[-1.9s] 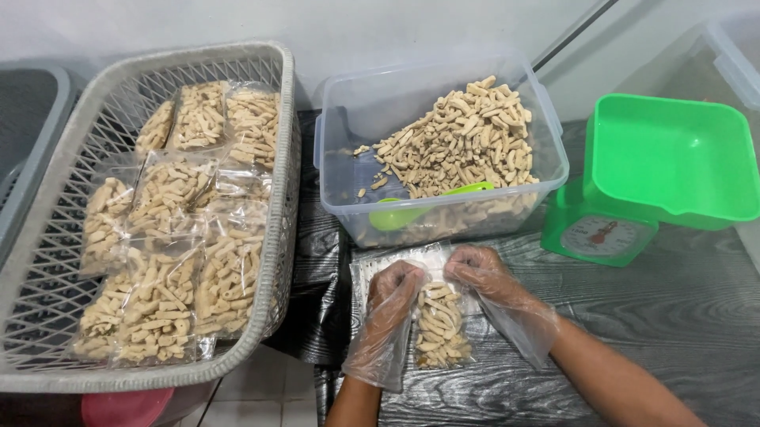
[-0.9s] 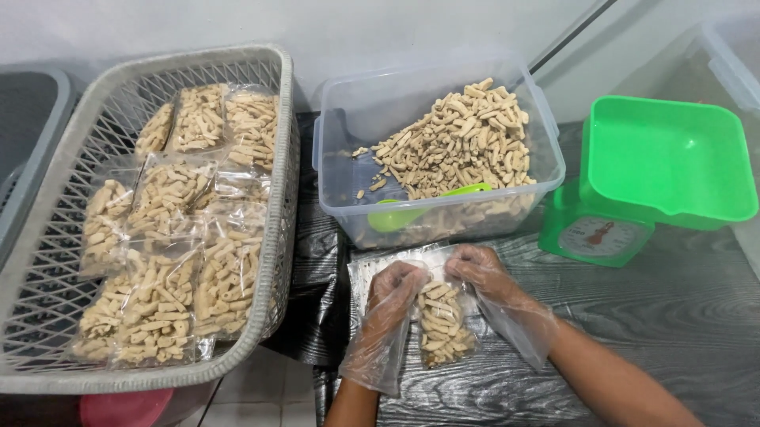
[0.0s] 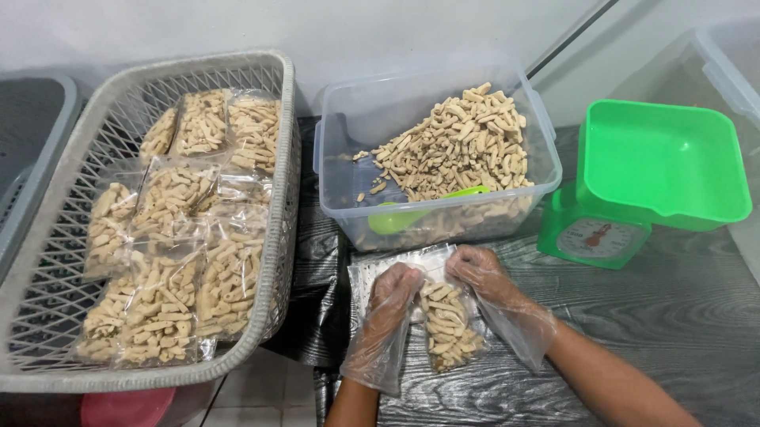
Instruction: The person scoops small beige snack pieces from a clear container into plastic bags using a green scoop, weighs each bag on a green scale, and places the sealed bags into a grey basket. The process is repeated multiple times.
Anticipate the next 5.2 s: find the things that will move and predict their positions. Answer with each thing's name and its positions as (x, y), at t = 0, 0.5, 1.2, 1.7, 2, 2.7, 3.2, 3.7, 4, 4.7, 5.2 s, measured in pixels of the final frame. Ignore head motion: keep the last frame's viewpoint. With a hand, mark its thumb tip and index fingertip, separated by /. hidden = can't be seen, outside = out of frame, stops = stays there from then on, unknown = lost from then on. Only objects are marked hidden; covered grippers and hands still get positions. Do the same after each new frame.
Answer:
clear plastic bag of beige snacks: (446, 318) (443, 304) (434, 286) (430, 293) (430, 284) (418, 203) (418, 196) (448, 166) (427, 117) (156, 135) (139, 132)
left hand: (419, 268)/(414, 287) (446, 298)/(439, 265) (429, 285)/(423, 250) (426, 300)/(427, 265) (421, 287)/(420, 258) (444, 235)/(409, 174) (400, 207)/(391, 170) (411, 173)/(409, 125) (372, 140)/(350, 71) (100, 126)/(105, 118) (131, 175)/(118, 163)
right hand: (449, 262)/(455, 274) (461, 247)/(461, 258) (451, 259)/(439, 250) (458, 297)/(436, 255) (455, 295)/(427, 257) (457, 218)/(452, 195) (451, 218)/(447, 198) (450, 174)/(475, 97) (412, 178)/(410, 108) (169, 137)/(173, 109) (160, 162)/(149, 148)

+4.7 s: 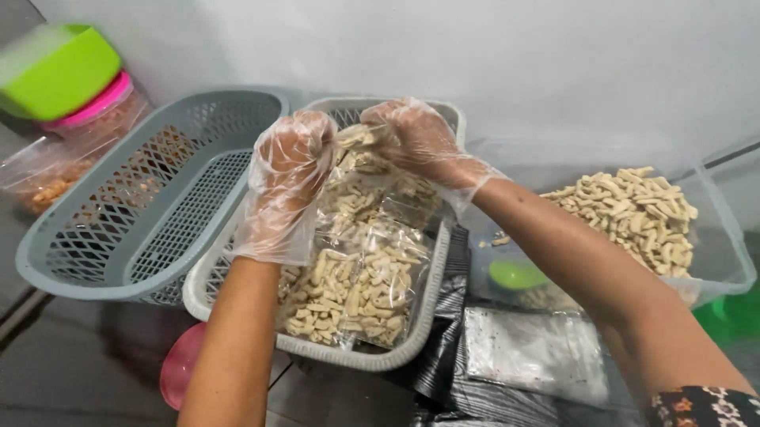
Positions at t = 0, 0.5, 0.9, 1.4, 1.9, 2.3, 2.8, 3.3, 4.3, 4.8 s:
clear plastic bag of beige snacks: (356, 148) (331, 144) stops
clear plastic zip bag: hidden hidden hidden hidden (581, 357) (580, 354) (592, 355) (615, 357) (557, 211) (545, 218)
left hand: (336, 133)/(341, 128) (313, 175)/(303, 163) (318, 127)/(312, 134) (395, 165)/(382, 123) (579, 400)/(593, 331) (621, 411)/(605, 309) (645, 416)/(630, 310) (621, 406)/(598, 286) (585, 205)/(557, 163) (568, 216)/(534, 165)
right hand: (368, 152)/(378, 131) (349, 170)/(340, 157) (371, 163)/(365, 166) (525, 252)/(492, 234) (621, 359)/(600, 334) (611, 376)/(595, 354) (620, 372)/(603, 352) (651, 365)/(623, 334) (620, 170)/(608, 156) (545, 246)/(534, 241)

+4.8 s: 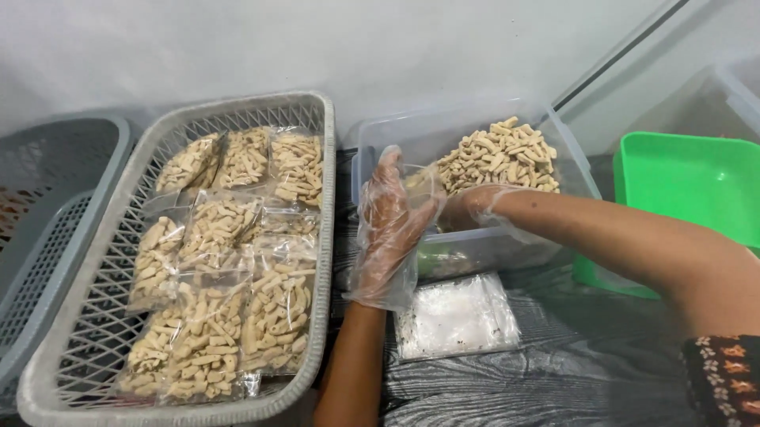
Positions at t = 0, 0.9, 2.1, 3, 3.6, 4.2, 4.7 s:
lime green plastic scoop: (437, 247) (445, 167) (479, 208) (449, 138) (455, 178) (471, 209) (486, 205)
left hand: (441, 190)/(399, 146) (442, 201)/(397, 147) (447, 201)/(404, 153) (449, 200)/(409, 155) (444, 205)/(399, 155) stops
right hand: (445, 215)/(436, 211) (419, 190)/(421, 191) (491, 218)/(493, 201) (455, 149)/(493, 158) (470, 184)/(464, 183) (475, 209)/(471, 210) (501, 200)/(493, 194)

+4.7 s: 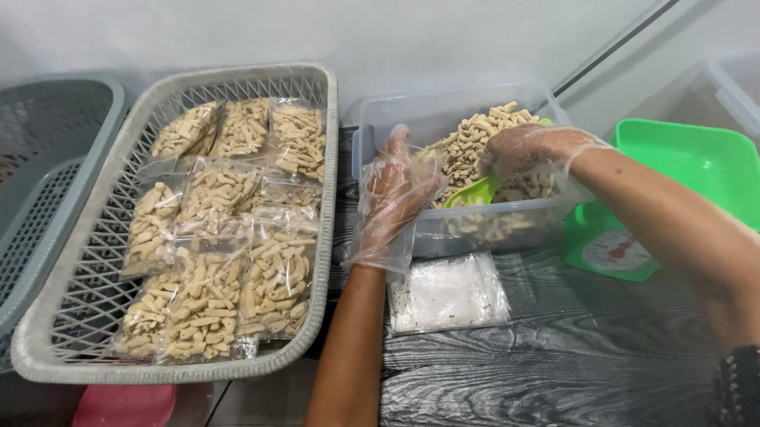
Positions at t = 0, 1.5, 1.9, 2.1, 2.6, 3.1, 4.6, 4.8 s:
lime green plastic scoop: (484, 186) (458, 155) (450, 156) (452, 197) (490, 190) (493, 172) (472, 192) (460, 225)
left hand: (447, 178)/(408, 128) (444, 174)/(402, 127) (449, 170)/(402, 122) (450, 170)/(405, 122) (450, 174)/(408, 125) (448, 176)/(408, 127) (454, 161)/(403, 120) (453, 159)/(400, 120)
right hand: (502, 178)/(494, 174) (484, 149)/(469, 149) (438, 189)/(433, 183) (460, 188)/(456, 188) (496, 202)/(489, 193) (514, 154)/(508, 154) (491, 175)/(491, 182) (478, 206)/(471, 194)

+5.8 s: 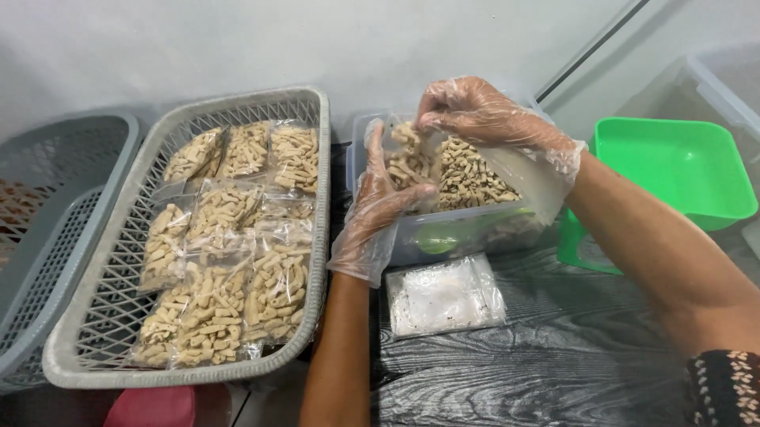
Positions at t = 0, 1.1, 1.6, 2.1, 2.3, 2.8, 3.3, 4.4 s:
lime green plastic scoop: (449, 236) (449, 236) (449, 236) (449, 236) (449, 236) (449, 236) (449, 236) (428, 192)
left hand: (442, 185)/(380, 119) (437, 181)/(407, 135) (442, 184)/(408, 131) (432, 179)/(368, 117) (430, 175)/(370, 118) (438, 174)/(368, 110) (416, 171)/(367, 122) (422, 174)/(377, 126)
right hand: (421, 126)/(418, 126) (419, 122)/(426, 122) (421, 116)/(424, 118) (396, 131)/(399, 129) (397, 132)/(402, 131) (397, 127)/(399, 128) (433, 133)/(435, 132) (441, 179)/(446, 185)

